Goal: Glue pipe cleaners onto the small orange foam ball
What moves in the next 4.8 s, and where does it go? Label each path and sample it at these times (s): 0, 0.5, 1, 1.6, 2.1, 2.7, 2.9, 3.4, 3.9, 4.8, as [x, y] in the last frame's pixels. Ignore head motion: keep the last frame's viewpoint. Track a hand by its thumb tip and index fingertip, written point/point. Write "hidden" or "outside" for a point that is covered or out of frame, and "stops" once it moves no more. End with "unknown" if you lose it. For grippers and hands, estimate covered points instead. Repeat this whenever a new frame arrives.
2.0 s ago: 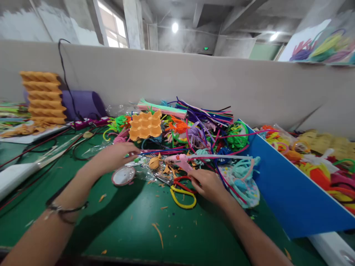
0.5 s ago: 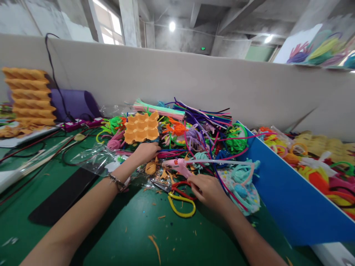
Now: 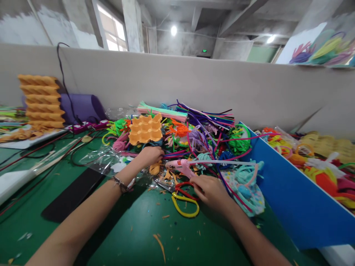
left hand: [160, 156]/[162, 157] [153, 155]/[158, 156] [152, 179]/[155, 163] [151, 169]/[152, 155] [150, 171]/[154, 159] [180, 169]/[182, 160] [185, 168]/[184, 164] [185, 167]/[183, 164] [164, 166]/[169, 147] [145, 174]/[150, 162]
right hand: [194, 184]/[189, 187] [194, 182]/[189, 186] [193, 184]/[189, 187] [191, 189]/[190, 192] [204, 168]/[202, 161] [210, 160]/[201, 160] [209, 159]/[202, 162] [204, 159]/[202, 162] [205, 165]/[199, 163] [190, 196]/[184, 203]

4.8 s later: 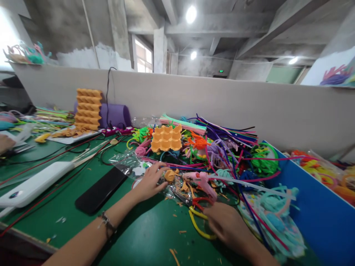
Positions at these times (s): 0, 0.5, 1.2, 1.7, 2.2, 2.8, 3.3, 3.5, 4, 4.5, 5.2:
small orange foam ball: [170, 176] [170, 176] [170, 176] [170, 176] [170, 176] [170, 176] [171, 164] [168, 164] [175, 186] [170, 183] [173, 194]
left hand: [164, 181]/[169, 170] [166, 176]/[169, 167] [173, 166]/[182, 146] [155, 192]/[185, 159] [171, 147]/[172, 137] [172, 181]/[174, 169] [171, 170]/[173, 164] [168, 170]/[172, 160] [169, 195]/[180, 171] [169, 189]/[174, 170] [170, 201]/[179, 181]
right hand: [212, 212]/[205, 219] [212, 212]/[203, 216] [212, 214]/[203, 217] [211, 215]/[203, 216] [212, 213]/[206, 218] [212, 211]/[208, 218] [217, 215]/[211, 221] [245, 248]/[235, 250] [248, 134]/[243, 133] [232, 142]/[231, 139] [241, 106]/[241, 106]

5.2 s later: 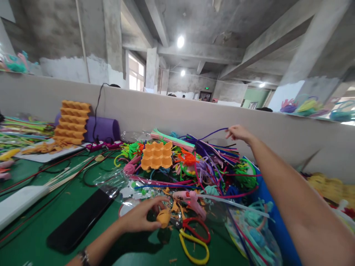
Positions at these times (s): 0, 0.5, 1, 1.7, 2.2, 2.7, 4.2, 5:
small orange foam ball: [164, 217] [162, 219] [164, 222] [163, 222] [166, 218] [152, 193] [169, 204] [165, 202]
pink hot glue gun: [191, 199] [191, 199] [191, 199] [191, 199] [191, 199] [191, 199] [204, 193] [203, 195]
dark purple pipe cleaner: hidden hidden hidden [214, 136] [216, 167] [222, 244] [186, 228] [186, 228]
left hand: [160, 226]/[170, 201] [159, 227]/[169, 203] [160, 233]/[171, 207] [160, 234]/[171, 206] [158, 229]/[171, 203] [150, 194]/[151, 175] [168, 209]/[170, 197] [172, 207]/[173, 204]
right hand: [223, 128]/[223, 127] [216, 135]/[216, 134] [211, 149]/[211, 147] [219, 144]/[219, 143] unknown

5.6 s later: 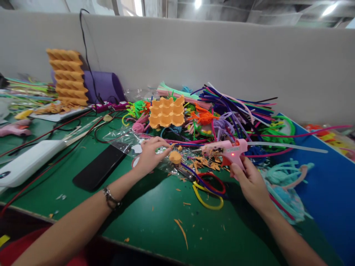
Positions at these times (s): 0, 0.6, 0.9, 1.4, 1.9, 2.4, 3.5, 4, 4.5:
small orange foam ball: [175, 157] [175, 157] [175, 158] [179, 160] [180, 165] [184, 167] stops
pink hot glue gun: [230, 150] [230, 150] [233, 152] [237, 152] [234, 153] [229, 157] [229, 160] stops
left hand: [170, 147]/[170, 149] [169, 155]/[173, 148] [173, 164]/[176, 153] [181, 168]/[180, 155] [186, 174]/[181, 161] [188, 177]/[184, 161] stops
right hand: [230, 163]/[228, 158] [230, 163]/[228, 159] [224, 166]/[230, 161] [222, 165]/[234, 162] [224, 166]/[233, 164] [223, 171]/[232, 172] [226, 173]/[229, 170] [226, 172]/[230, 170] [228, 170]/[234, 172]

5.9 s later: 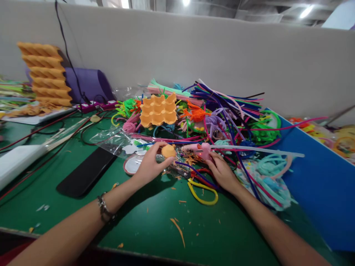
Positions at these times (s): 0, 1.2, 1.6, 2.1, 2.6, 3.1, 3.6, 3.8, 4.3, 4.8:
small orange foam ball: [169, 151] [168, 151] [167, 151] [175, 158] [177, 162] [184, 173] [188, 179] [189, 181] stops
dark purple pipe cleaner: [198, 174] [198, 178] [199, 166] [199, 181] [196, 182] [209, 185] [207, 177] [205, 176] [202, 180] [201, 181]
left hand: [172, 157]/[168, 148] [171, 156]/[167, 148] [171, 155]/[165, 143] [177, 165]/[176, 152] [178, 168]/[179, 156] [184, 182]/[189, 167] [189, 189]/[191, 173] [189, 192]/[193, 174] stops
right hand: [207, 159]/[203, 155] [203, 172]/[204, 176] [207, 172]/[198, 170] [203, 176]/[202, 178] [199, 181]/[191, 183] [209, 178]/[205, 181] [209, 173]/[208, 177] [207, 174]/[207, 178] [201, 177]/[204, 179] [199, 178]/[206, 181]

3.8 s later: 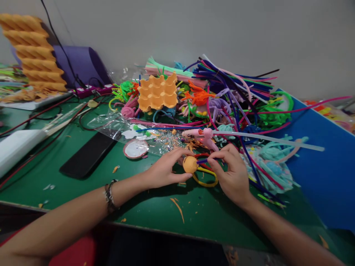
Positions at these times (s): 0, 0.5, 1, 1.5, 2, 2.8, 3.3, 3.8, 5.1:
dark purple pipe cleaner: [206, 160] [202, 163] [202, 164] [202, 165] [203, 163] [204, 163] [204, 163] [200, 163] [198, 168]
left hand: [189, 174]/[193, 158] [191, 174]/[193, 158] [190, 175]/[192, 160] [191, 176]/[193, 161] [191, 176]/[193, 160] [190, 176]/[193, 161] [189, 176]/[193, 162] [188, 172]/[196, 153] [182, 169]/[194, 162]
right hand: [208, 156]/[208, 160] [202, 160]/[205, 162] [200, 161]/[206, 164] [199, 162]/[206, 165] [205, 161]/[207, 163] [198, 164]/[205, 163] [198, 164]/[204, 165] [205, 161]/[207, 165] [198, 167]/[198, 170]

